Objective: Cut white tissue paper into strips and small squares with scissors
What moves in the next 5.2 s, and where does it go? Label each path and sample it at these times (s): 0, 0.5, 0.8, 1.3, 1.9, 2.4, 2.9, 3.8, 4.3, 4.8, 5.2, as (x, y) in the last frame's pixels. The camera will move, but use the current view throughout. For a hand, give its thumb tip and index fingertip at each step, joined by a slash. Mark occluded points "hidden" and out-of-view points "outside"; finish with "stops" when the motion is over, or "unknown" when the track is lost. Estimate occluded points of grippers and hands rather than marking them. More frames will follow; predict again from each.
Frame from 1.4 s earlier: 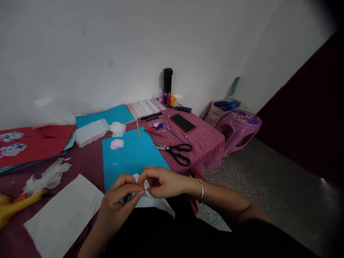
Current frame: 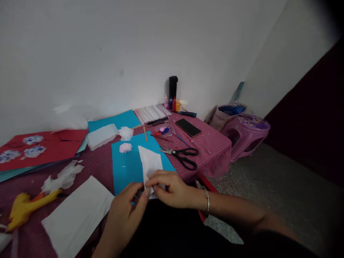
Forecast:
white tissue paper sheet: (150, 166) (152, 174) (153, 170) (160, 172) (154, 178) (157, 172) (158, 189) (157, 199) (158, 196) (158, 198) (153, 201)
left hand: (148, 191)/(149, 190) (151, 191)/(148, 206) (149, 190)/(148, 203) (154, 197)/(152, 211) (153, 190)/(146, 201) (153, 188)/(163, 179) (148, 184)/(149, 191) (143, 197)/(146, 200) (139, 191)/(143, 193) (147, 201)/(152, 204) (137, 191)/(139, 199)
right hand: (156, 188)/(147, 191) (159, 202)/(153, 207) (160, 190)/(156, 192) (160, 189)/(163, 188) (162, 189)/(165, 187) (157, 178)/(160, 177) (153, 167)/(148, 161) (149, 189)/(145, 186) (146, 183)/(144, 179) (147, 186)/(142, 182) (151, 191)/(143, 185)

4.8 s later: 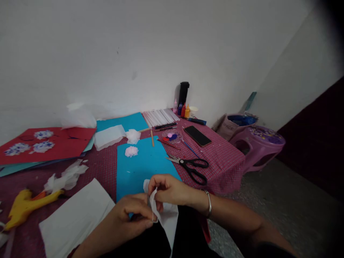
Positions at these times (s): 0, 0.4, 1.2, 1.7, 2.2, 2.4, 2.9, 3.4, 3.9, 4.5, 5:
white tissue paper sheet: (166, 216) (159, 220) (153, 211) (153, 207) (157, 209) (154, 213) (156, 216) (161, 218) (164, 217) (165, 207) (162, 204)
left hand: (154, 219)/(159, 224) (143, 205)/(145, 215) (141, 208)/(152, 205) (133, 223)/(145, 213) (140, 212)/(148, 204) (139, 205)/(146, 198) (140, 214)/(149, 211) (145, 215)/(156, 213) (149, 217)/(160, 216) (156, 215)/(166, 216) (153, 219)/(161, 219)
right hand: (153, 199)/(148, 193) (158, 207)/(149, 198) (156, 199)/(158, 198) (161, 195)/(162, 192) (164, 196)/(166, 195) (165, 202)/(165, 204) (160, 214)/(164, 209) (159, 213)/(164, 206) (160, 213)/(164, 204) (160, 200)/(164, 194) (160, 189)/(162, 185)

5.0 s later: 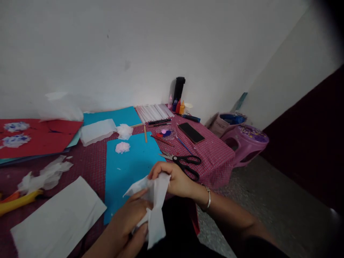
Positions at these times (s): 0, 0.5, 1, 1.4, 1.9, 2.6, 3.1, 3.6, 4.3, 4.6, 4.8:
white tissue paper sheet: (154, 203) (147, 224) (149, 225) (147, 219) (150, 215) (147, 213) (147, 230) (139, 186) (155, 179) (155, 175) (157, 174)
white tissue paper piece: hidden hidden hidden hidden hidden hidden hidden hidden (107, 194) (81, 199) (46, 194)
left hand: (144, 219)/(153, 219) (146, 201)/(142, 216) (148, 227)/(147, 224) (148, 220)/(145, 230) (147, 219)/(147, 236) (143, 205)/(143, 214) (142, 206)/(146, 208) unknown
right hand: (152, 187)/(155, 183) (153, 208)/(146, 201) (152, 203)/(151, 203) (151, 193)/(152, 190) (153, 194)/(155, 193) (151, 179)/(155, 181) (159, 209)/(142, 196) (155, 176)/(157, 172) (161, 167)/(165, 164) (162, 166)/(163, 162) (164, 162)/(164, 159)

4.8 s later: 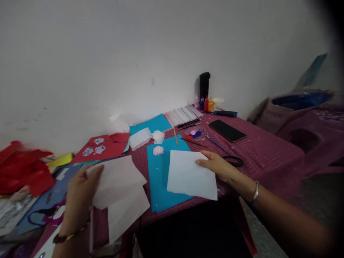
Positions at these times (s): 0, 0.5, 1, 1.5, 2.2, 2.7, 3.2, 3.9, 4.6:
white tissue paper sheet: (191, 174) (197, 167) (210, 183) (197, 188) (198, 183) (198, 203) (203, 208) (203, 213) (203, 224)
white tissue paper piece: (118, 182) (143, 165) (152, 179) stops
left hand: (104, 167)/(102, 169) (158, 172)/(156, 172) (195, 176)/(189, 180) (196, 185)/(195, 185) (195, 193)/(198, 194) (194, 186)/(194, 191) (194, 190)/(192, 200) (193, 194)/(192, 205) (191, 201)/(192, 208)
right hand: (196, 162)/(196, 160) (203, 161)/(205, 158) (207, 181)/(208, 174) (200, 182)/(201, 184) (194, 179)/(203, 176) (196, 190)/(198, 189) (198, 197)/(197, 195) (195, 197)/(196, 196) (191, 201)/(194, 198)

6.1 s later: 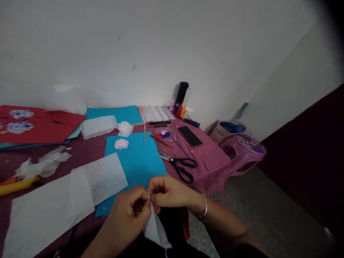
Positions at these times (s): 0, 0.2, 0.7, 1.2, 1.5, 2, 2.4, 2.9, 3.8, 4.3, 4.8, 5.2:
white tissue paper sheet: (155, 228) (155, 226) (153, 225) (157, 219) (156, 221) (158, 221) (158, 226) (157, 226) (152, 233) (154, 236) (157, 233) (157, 236)
left hand: (147, 202)/(146, 211) (147, 200)/(147, 210) (147, 200)/(144, 208) (147, 197)/(147, 211) (150, 196)/(146, 211) (151, 199)/(150, 209) (151, 203)/(150, 211) (150, 205)/(149, 211) (146, 202)/(144, 217) (149, 206)/(145, 218) (153, 205)/(147, 217) (155, 206)/(150, 218)
right hand: (152, 201)/(150, 199) (151, 201)/(149, 199) (150, 201)/(149, 198) (146, 207)/(150, 198) (149, 221)/(151, 199) (152, 208)/(151, 198) (150, 199)/(155, 198) (151, 199)/(152, 192) (145, 204)/(147, 200) (150, 211)/(150, 206) (150, 207)/(150, 204) (152, 209)/(151, 205)

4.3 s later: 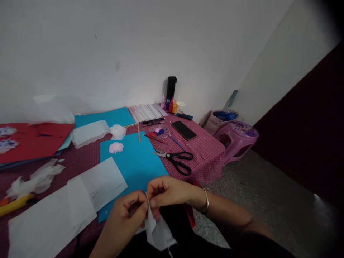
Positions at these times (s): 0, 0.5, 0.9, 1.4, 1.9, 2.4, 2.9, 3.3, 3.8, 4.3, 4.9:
white tissue paper sheet: (157, 230) (159, 227) (159, 230) (161, 230) (161, 231) (159, 228) (159, 224) (158, 220) (141, 217) (144, 188) (144, 190)
left hand: (149, 203)/(147, 215) (153, 202)/(148, 214) (154, 203)/(150, 214) (152, 203)/(149, 213) (152, 206)/(151, 216) (150, 205)/(152, 215) (150, 201)/(152, 210) (149, 197)/(149, 212) (138, 153)/(136, 172) (133, 155)/(128, 168) (130, 184)/(134, 196)
right hand: (150, 208)/(150, 203) (150, 205)/(150, 201) (152, 206)/(151, 202) (155, 204)/(152, 202) (154, 207)/(153, 205) (154, 205)/(153, 200) (145, 202)/(155, 197) (146, 195)/(154, 193) (129, 163)/(142, 158) (133, 160)/(142, 157) (140, 181)/(139, 169)

